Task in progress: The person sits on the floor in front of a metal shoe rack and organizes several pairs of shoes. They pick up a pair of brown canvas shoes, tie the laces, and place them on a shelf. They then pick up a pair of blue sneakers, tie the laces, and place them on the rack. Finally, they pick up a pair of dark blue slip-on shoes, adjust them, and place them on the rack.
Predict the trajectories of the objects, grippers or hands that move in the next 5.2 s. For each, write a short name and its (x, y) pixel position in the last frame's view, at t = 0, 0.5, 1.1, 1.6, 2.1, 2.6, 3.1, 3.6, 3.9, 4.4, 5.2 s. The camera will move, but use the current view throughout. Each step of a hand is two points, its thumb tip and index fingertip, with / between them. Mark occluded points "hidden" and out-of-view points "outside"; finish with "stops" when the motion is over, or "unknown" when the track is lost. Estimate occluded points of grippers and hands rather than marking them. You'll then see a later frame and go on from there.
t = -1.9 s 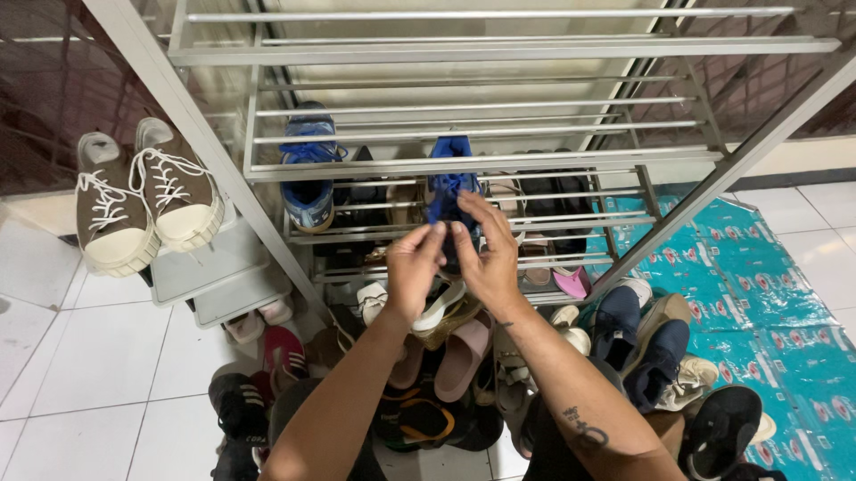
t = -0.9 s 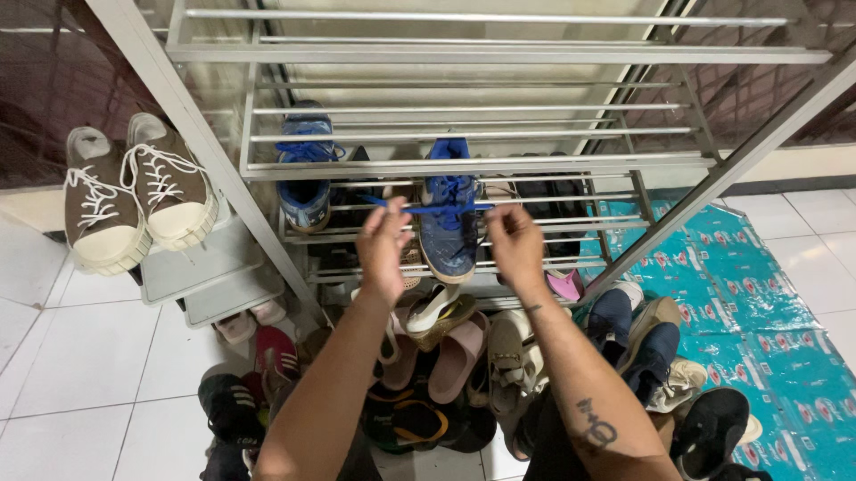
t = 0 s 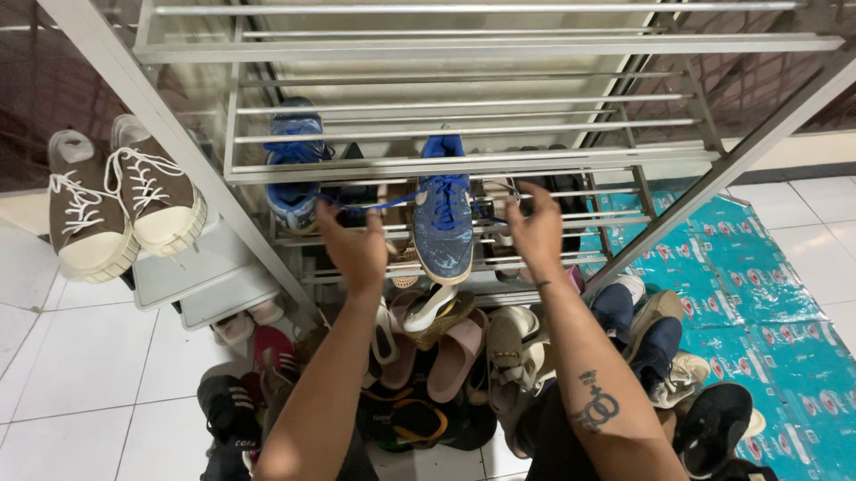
left hand: (369, 208)/(316, 194) (437, 193)/(419, 176) (416, 188)/(414, 187) (438, 193)/(441, 187) (445, 200)/(442, 184) (447, 196)/(448, 187) (448, 193)/(450, 183) (439, 197)/(441, 173) (447, 204)/(447, 196) (440, 207)/(442, 200) (397, 193)/(400, 190)
right hand: (509, 200)/(521, 183) (464, 194)/(471, 180) (489, 183)/(484, 192) (479, 184)/(468, 189) (459, 191)/(459, 184) (457, 198)/(453, 190) (459, 181)/(455, 186) (462, 194)/(461, 179) (462, 196)/(464, 190) (467, 211)/(462, 193) (489, 186)/(488, 191)

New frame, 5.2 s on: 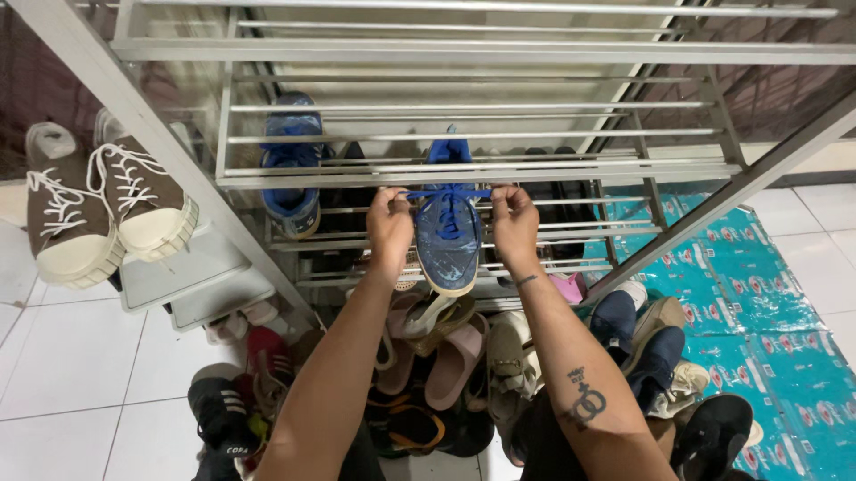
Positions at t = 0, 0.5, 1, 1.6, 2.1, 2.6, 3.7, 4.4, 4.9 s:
blue sneaker with bright blue laces: (448, 216) (442, 215) (418, 254) (411, 216) (370, 155) (356, 141) (352, 157) stops
left hand: (401, 196)/(405, 192) (452, 253)/(415, 226) (360, 266)/(367, 224) (366, 213)/(327, 192) (357, 213)/(349, 200) (359, 213)/(349, 197) (370, 242)/(372, 229) (290, 354)/(290, 348) (300, 311)/(302, 306)
right hand: (496, 191)/(495, 196) (469, 214)/(472, 202) (511, 234)/(483, 228) (458, 242)/(442, 270) (380, 189)/(374, 197) (362, 178)/(368, 174) (473, 253)/(467, 258) (423, 263)/(427, 277) (450, 238)/(449, 252)

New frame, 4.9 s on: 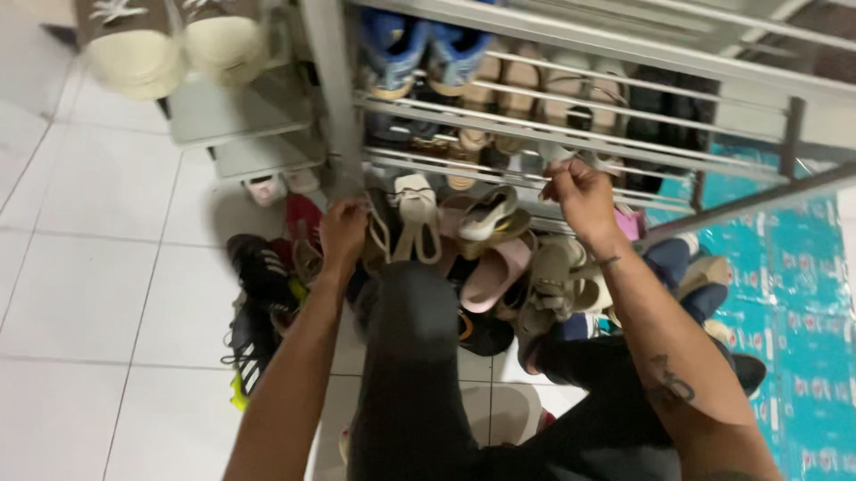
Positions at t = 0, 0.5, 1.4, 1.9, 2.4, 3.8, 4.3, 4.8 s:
navy knit shoe with cream sole: (701, 305) (701, 305) (701, 305) (701, 305) (714, 313) (677, 281) (665, 269) (659, 235)
navy knit shoe with cream sole: (665, 265) (665, 265) (665, 265) (671, 275) (681, 285) (556, 258) (591, 311) (591, 311)
left hand: (364, 206)/(364, 201) (571, 173)/(574, 166) (661, 309)/(660, 303) (634, 324)/(636, 312) (651, 323)/(650, 313) (520, 289)/(529, 277) (608, 237)/(579, 212) (584, 246)/(599, 215)
right hand: (554, 164)/(545, 180) (747, 218)/(727, 226) (708, 342)/(705, 344) (675, 349)/(672, 341) (655, 343)/(658, 336) (727, 338)/(721, 324) (759, 329)/(750, 307) (769, 260)/(782, 218)

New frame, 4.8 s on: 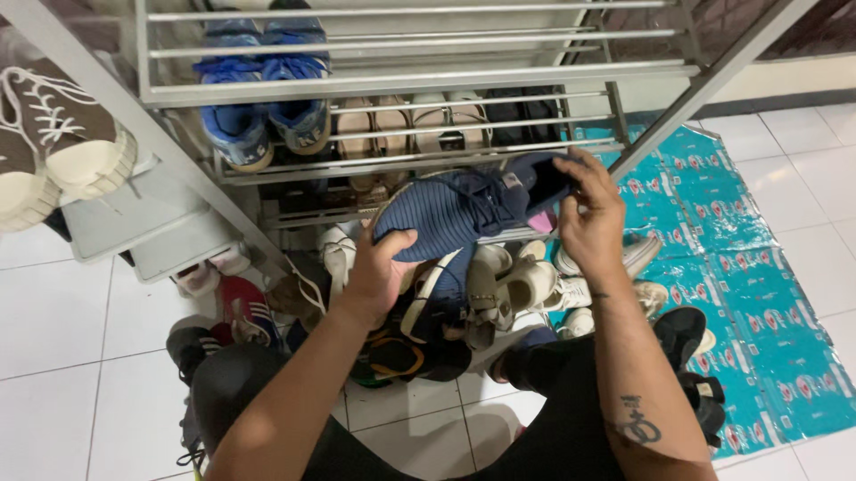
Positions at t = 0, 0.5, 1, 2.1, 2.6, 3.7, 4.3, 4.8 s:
navy knit shoe with cream sole: (471, 204) (429, 166) (415, 141) (416, 136) (415, 149) (425, 147) stops
left hand: (410, 231)/(421, 201) (410, 218)/(398, 193) (427, 204)/(385, 194) (385, 135)/(387, 132) (415, 168)/(383, 128) (403, 136)/(403, 134) (397, 145)/(400, 127) (414, 143)/(410, 136)
right hand: (569, 198)/(558, 162) (425, 186)/(472, 122) (432, 162)/(446, 105) (461, 109)/(455, 113) (418, 125)/(438, 135) (514, 112)/(490, 130) (484, 117)/(472, 102) (443, 151)/(455, 135)

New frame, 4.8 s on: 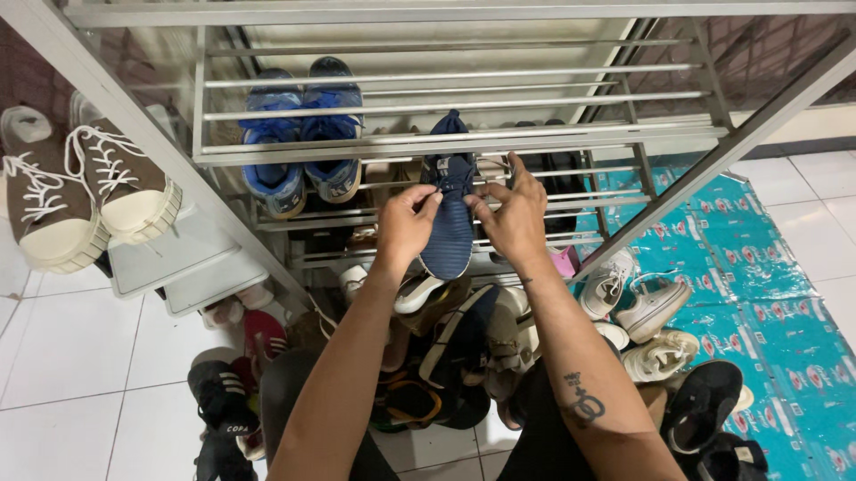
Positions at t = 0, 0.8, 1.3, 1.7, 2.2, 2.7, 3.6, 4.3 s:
navy knit shoe with cream sole: (448, 198) (446, 209) (446, 209) (446, 211) (453, 212) stops
left hand: (439, 195)/(436, 188) (437, 181)/(446, 175) (442, 195)/(455, 185) (453, 200)/(444, 168) (456, 192)/(454, 180) (453, 193)/(450, 183) (451, 207)/(455, 204) (453, 195)/(455, 184)
right hand: (467, 204)/(479, 189) (485, 179)/(479, 185) (467, 184)/(463, 173) (462, 195)/(457, 187) (464, 184)/(461, 184) (460, 201)/(459, 178) (469, 189)/(466, 178) (463, 200)/(466, 186)

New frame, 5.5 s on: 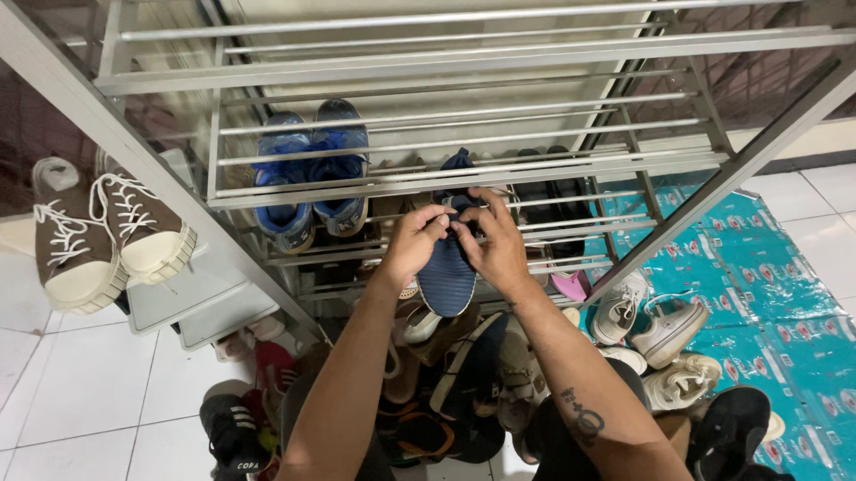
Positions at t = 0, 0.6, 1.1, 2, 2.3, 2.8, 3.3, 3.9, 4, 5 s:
navy knit shoe with cream sole: (451, 237) (452, 234) (446, 227) (520, 242) (486, 228) (482, 194) (454, 193) (456, 154) (457, 155) (443, 174)
navy knit shoe with cream sole: (471, 363) (471, 363) (471, 363) (471, 363) (471, 363) (471, 363) (471, 363) (471, 363) (471, 363) (484, 327)
left hand: (447, 220)/(456, 215) (423, 214)/(421, 204) (404, 246)/(395, 235) (442, 277)/(432, 248) (446, 261)/(449, 262) (482, 275)/(440, 242) (466, 255)/(429, 219) (449, 229)/(443, 211) (448, 236)/(447, 223) (477, 295)/(472, 296)
right hand: (454, 227)/(464, 215) (476, 221)/(482, 219) (450, 279)/(473, 266) (578, 206)/(573, 201) (539, 207)/(537, 197) (494, 230)/(479, 214) (498, 215)/(471, 222) (460, 199)/(471, 188) (455, 200)/(470, 183) (506, 321)/(510, 284)

